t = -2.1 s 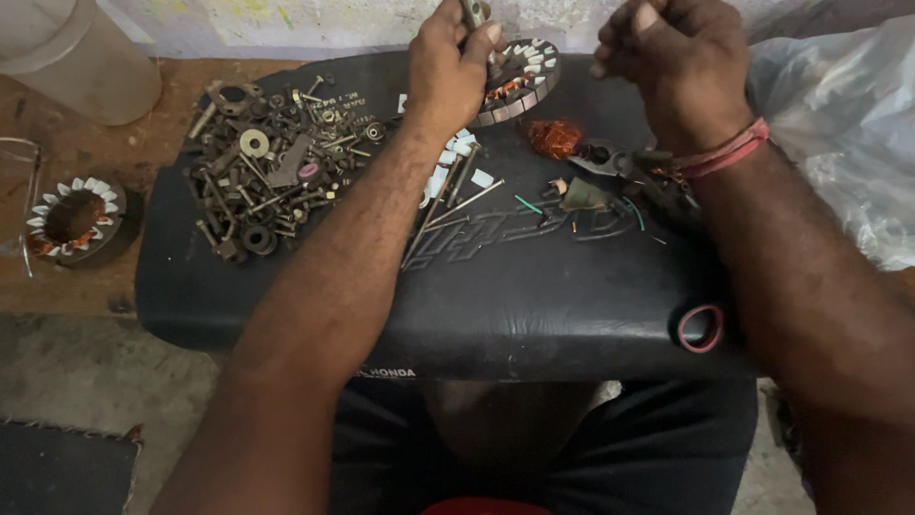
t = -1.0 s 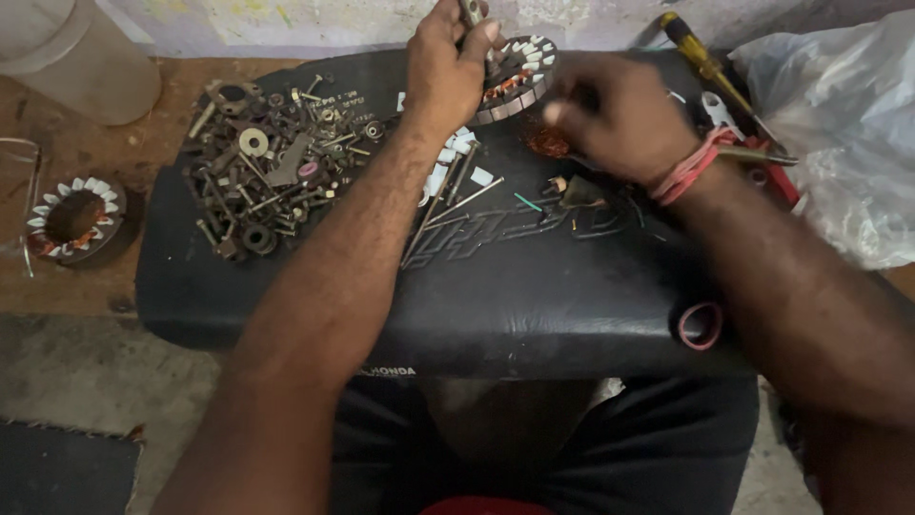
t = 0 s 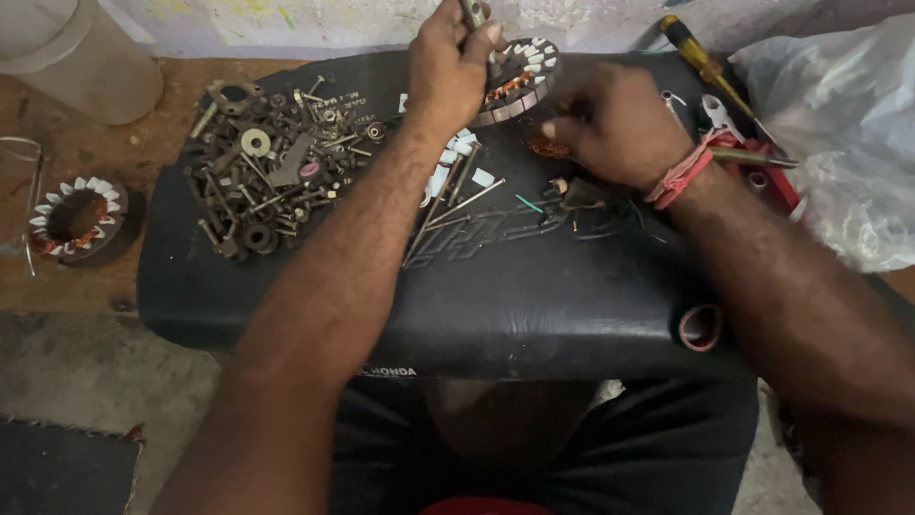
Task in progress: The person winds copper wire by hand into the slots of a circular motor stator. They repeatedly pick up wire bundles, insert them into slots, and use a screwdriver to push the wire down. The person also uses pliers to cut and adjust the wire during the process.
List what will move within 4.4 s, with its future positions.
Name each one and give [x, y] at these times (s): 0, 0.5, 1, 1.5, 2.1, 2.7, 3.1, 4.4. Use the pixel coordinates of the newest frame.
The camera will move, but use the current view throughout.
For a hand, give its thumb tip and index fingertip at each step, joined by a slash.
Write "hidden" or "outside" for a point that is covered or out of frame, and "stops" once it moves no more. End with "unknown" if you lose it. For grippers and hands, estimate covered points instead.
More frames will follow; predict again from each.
left hand: [495, 26]/[490, 16] [494, 24]/[487, 17] [495, 26]/[486, 15] [493, 24]/[486, 15] [494, 24]/[488, 17] [495, 15]/outside [619, 113]/[604, 12] [597, 83]/[583, 62]
right hand: [549, 129]/[560, 107] [636, 11]/[621, 32] [544, 139]/[557, 125] [614, 35]/[607, 68] [585, 89]/[604, 77] [616, 83]/[607, 99] [663, 44]/[607, 46] [662, 76]/[589, 79]

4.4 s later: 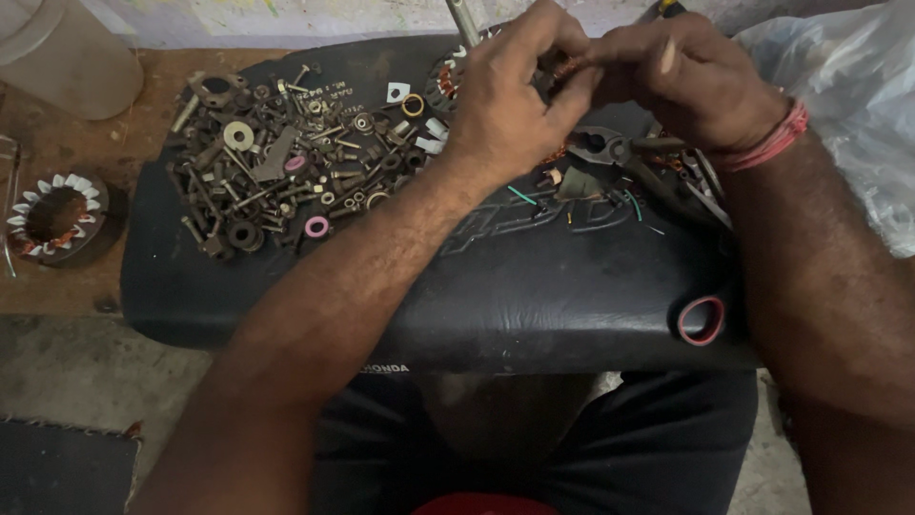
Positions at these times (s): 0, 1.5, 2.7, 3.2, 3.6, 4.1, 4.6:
tangled copper wire bundle: hidden [550, 119] [570, 47] [585, 69] [586, 47] [577, 51] [550, 45]
left hand: [593, 70]/[579, 49] [544, 35]/[539, 10] [565, 54]/[572, 44] [577, 76]/[592, 19] [572, 94]/[581, 9] [585, 73]/[585, 12] [561, 45]/[556, 18]
right hand: [662, 62]/[585, 66] [562, 144]/[567, 97] [558, 83]/[572, 15] [602, 30]/[565, 52] [572, 64]/[570, 39] [566, 69]/[580, 58] [618, 52]/[627, 30]

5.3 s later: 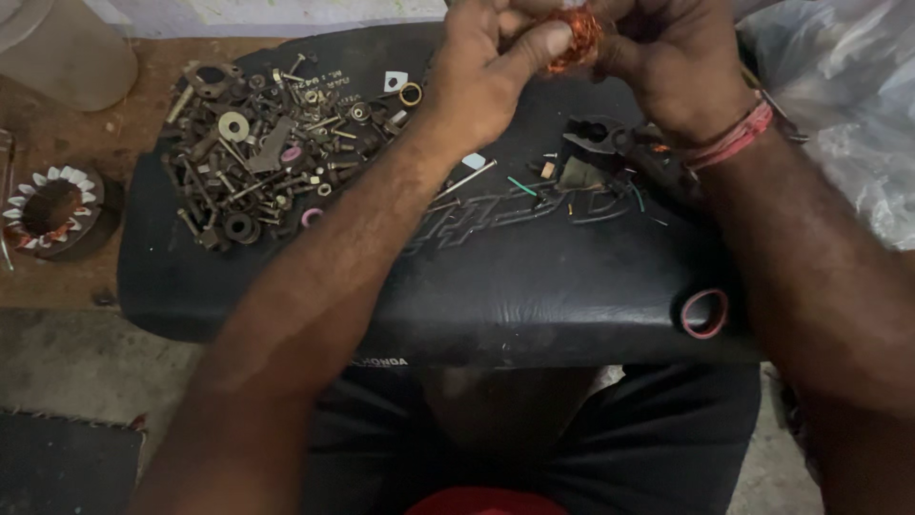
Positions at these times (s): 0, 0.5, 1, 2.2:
tangled copper wire bundle: [572, 39] [565, 23] [566, 54] [588, 25]
left hand: [562, 36]/[562, 8] [550, 2]/[548, 10] [585, 50]/[578, 38] [580, 32]/outside
right hand: [575, 45]/[581, 37] [567, 52]/[581, 57] [610, 24]/[610, 42] [573, 53]/[568, 18]

